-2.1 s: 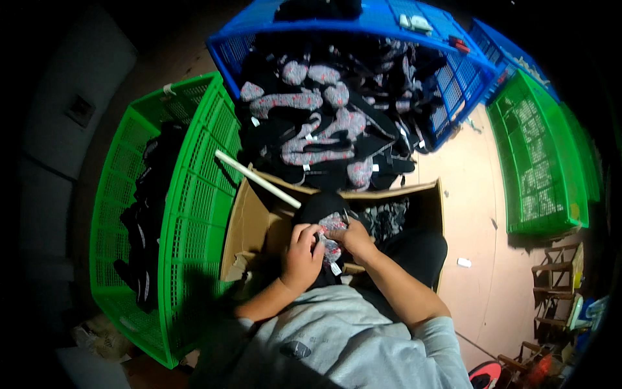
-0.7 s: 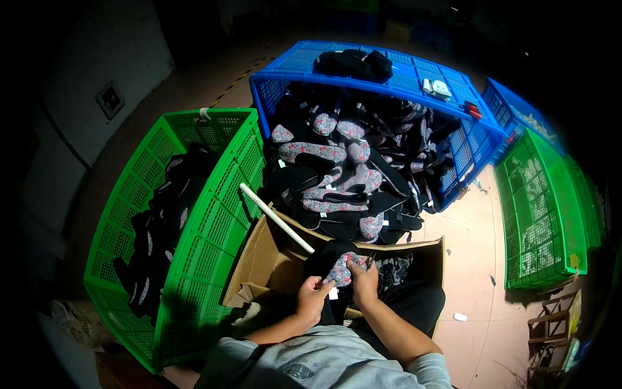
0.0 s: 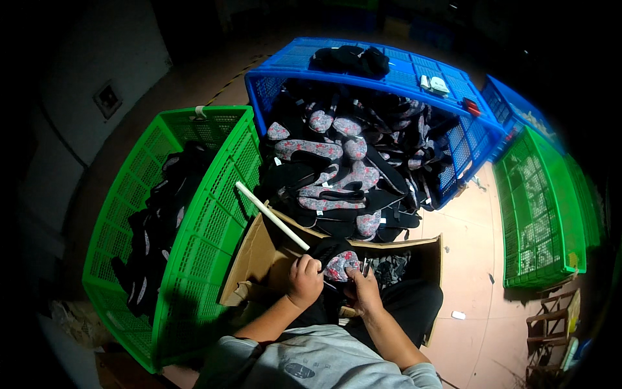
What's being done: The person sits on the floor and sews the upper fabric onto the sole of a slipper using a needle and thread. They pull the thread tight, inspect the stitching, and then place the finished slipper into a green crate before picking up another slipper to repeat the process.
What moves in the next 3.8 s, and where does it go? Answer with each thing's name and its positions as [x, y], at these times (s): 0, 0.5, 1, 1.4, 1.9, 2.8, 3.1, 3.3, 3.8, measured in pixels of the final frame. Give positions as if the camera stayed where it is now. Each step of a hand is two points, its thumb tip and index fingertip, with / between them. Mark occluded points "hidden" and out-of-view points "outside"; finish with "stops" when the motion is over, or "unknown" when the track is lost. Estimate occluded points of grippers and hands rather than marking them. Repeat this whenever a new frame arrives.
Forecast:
small thread snips: [365, 266] [355, 275] [353, 277] [352, 278] [354, 273] [359, 273] [356, 274] [355, 275] [354, 268]
left hand: [321, 270]/[318, 269] [316, 261]/[314, 256] [322, 267]/[322, 259] [326, 274]/[329, 260] [334, 282]/[337, 264] [335, 279]/[340, 263] [336, 267]/[340, 253] [334, 257]/[338, 245] [331, 237]/[330, 236]
right hand: [349, 268]/[353, 267] [337, 277]/[338, 275] [333, 279]/[335, 275] [336, 278]/[338, 277] [345, 270]/[339, 275] [348, 273]/[350, 269] [349, 277]/[348, 274] [347, 278]/[345, 272] [348, 274]/[344, 268]

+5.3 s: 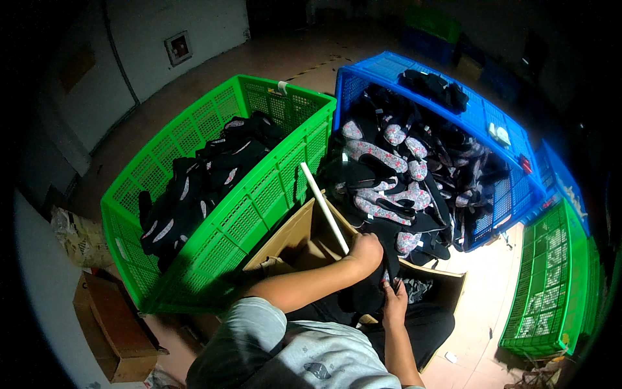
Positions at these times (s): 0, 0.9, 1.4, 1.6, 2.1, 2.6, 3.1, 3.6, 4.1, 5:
black slipper with floral lining: [374, 279] [375, 289] [372, 281] [371, 281] [370, 288] [367, 293] [368, 295] [369, 295] [367, 291] [372, 297]
small thread snips: [395, 285] hidden hidden hidden [386, 292] [383, 289] [383, 284] [391, 288] [412, 296] hidden
left hand: [372, 252]/[369, 250] [389, 255]/[393, 241] [379, 246]/[377, 231] [375, 241]/[377, 229] [376, 246]/[381, 241] [374, 248]/[383, 249] [376, 251]/[384, 253] [375, 250]/[383, 252] [370, 243]/[380, 247] [391, 258]/[394, 250]
right hand: [385, 283]/[386, 280] [387, 307]/[387, 305] [388, 314]/[385, 308] [385, 316]/[383, 310] [380, 297]/[385, 277] [376, 291]/[383, 276] [376, 286]/[382, 281] [382, 289]/[385, 287] [403, 290]/[402, 291] [390, 275]/[397, 269]

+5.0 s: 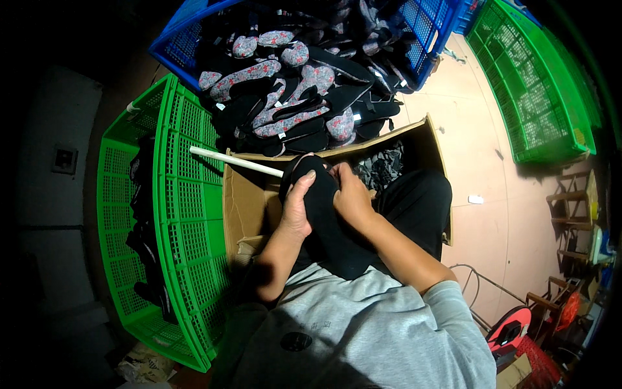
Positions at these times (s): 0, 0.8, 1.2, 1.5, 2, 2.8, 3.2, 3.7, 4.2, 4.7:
black slipper with floral lining: [328, 222] [332, 216] [305, 221] [307, 236] [316, 242] [324, 244] [300, 207] [297, 205] [305, 204] [315, 204]
small thread snips: hidden hidden [353, 207] [359, 199] [360, 200] [367, 198] [370, 197] [370, 197] [365, 202] [373, 202]
left hand: [310, 175]/[314, 159] [319, 172]/[307, 151] [293, 212]/[262, 181] [307, 251]/[270, 231] [329, 264]/[306, 263] [349, 280]/[339, 282] [288, 222]/[253, 196] [251, 199]/[243, 195] [258, 204]/[250, 198] [270, 201]/[262, 188]
right hand: [333, 184]/[337, 172] [334, 201]/[335, 184] [347, 217]/[347, 214] [353, 203]/[348, 210] [354, 200]/[348, 213] [328, 218]/[334, 218] [353, 201]/[357, 202] [352, 209]/[353, 189] [341, 218]/[348, 186] [346, 217]/[356, 189]

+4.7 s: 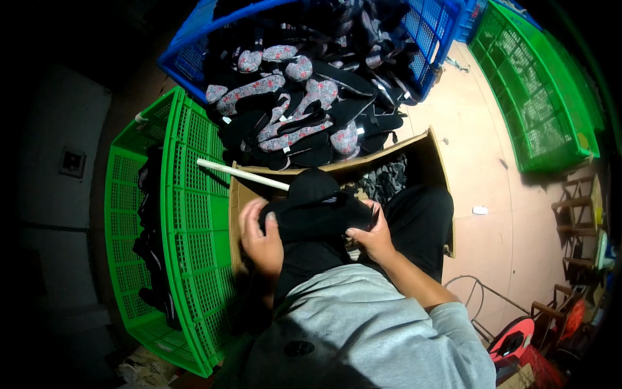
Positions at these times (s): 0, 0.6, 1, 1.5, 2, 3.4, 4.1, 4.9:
black slipper with floral lining: [317, 218] [311, 221] [310, 220] [313, 220] [308, 218] [328, 203] [347, 200] [350, 198]
small thread snips: [374, 216] [371, 216] [370, 217] [367, 217] [368, 215] [359, 272] [381, 199] [384, 202]
left hand: [273, 214]/[266, 202] [333, 222]/[338, 218] [330, 217]/[337, 209] [320, 215]/[326, 212] [340, 222]/[334, 218] [321, 217]/[336, 181] [351, 221]/[328, 188] [358, 223]/[329, 184]
right hand: [347, 231]/[358, 203] [335, 254]/[339, 209] [337, 249]/[339, 206] [353, 227]/[349, 202] [360, 217]/[351, 200] [362, 221]/[336, 229] [369, 199]/[364, 192] [369, 203]/[368, 195]

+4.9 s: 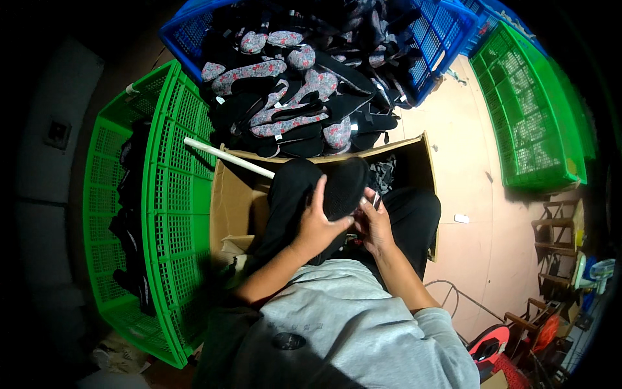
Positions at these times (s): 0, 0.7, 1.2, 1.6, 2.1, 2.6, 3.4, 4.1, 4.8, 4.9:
black slipper with floral lining: [342, 193] [323, 196] [320, 205] [321, 207] [324, 208] [330, 201] hidden hidden hidden hidden
small thread snips: [375, 200] [360, 211] [365, 211] [369, 211] hidden hidden [362, 219] [359, 216] [363, 213] [364, 212]
left hand: [348, 219]/[323, 176] [318, 177]/[300, 177] [282, 164]/[286, 159] [285, 171]/[290, 169] [290, 173]/[294, 172] [293, 178]/[295, 181] [187, 166]/[176, 158] [253, 144]/[245, 132] [285, 129]/[288, 118] [286, 129]/[287, 123]
right hand: [360, 200]/[360, 191] [343, 212]/[344, 216] [351, 213]/[349, 215] [357, 207]/[354, 211] [359, 208]/[354, 211] [367, 206]/[357, 210] [366, 206]/[363, 213] [353, 212]/[352, 215] stops

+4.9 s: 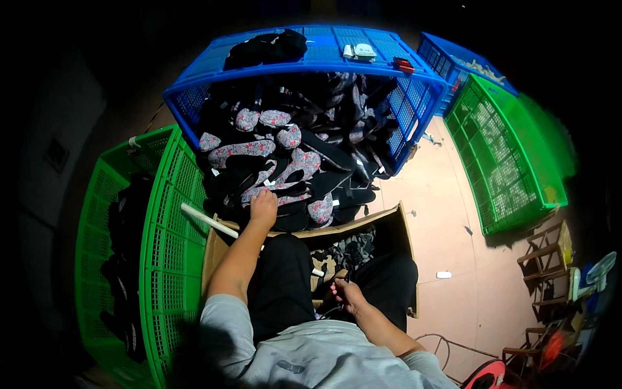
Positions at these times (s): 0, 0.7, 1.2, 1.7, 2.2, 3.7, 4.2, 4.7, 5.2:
black slipper with floral lining: [282, 194] [283, 264] [289, 307] [290, 314] [293, 312] [285, 316] stops
small thread snips: [346, 280] [341, 276] [331, 290] [332, 291] [333, 291] [340, 284] [345, 288] [330, 301] [323, 296]
left hand: [273, 205]/[274, 199] [270, 282]/[267, 279] [286, 335]/[285, 327] [316, 303]/[313, 291] [316, 307]/[314, 297] [324, 287]/[323, 288] [323, 282]/[321, 283] stops
right hand: [337, 281]/[334, 284] [334, 280]/[326, 276] [320, 299]/[316, 288] [321, 299]/[316, 289] [320, 295]/[317, 292] [335, 285]/[327, 289] [352, 287]/[341, 292] [340, 297]/[337, 299] [328, 297]/[328, 303]

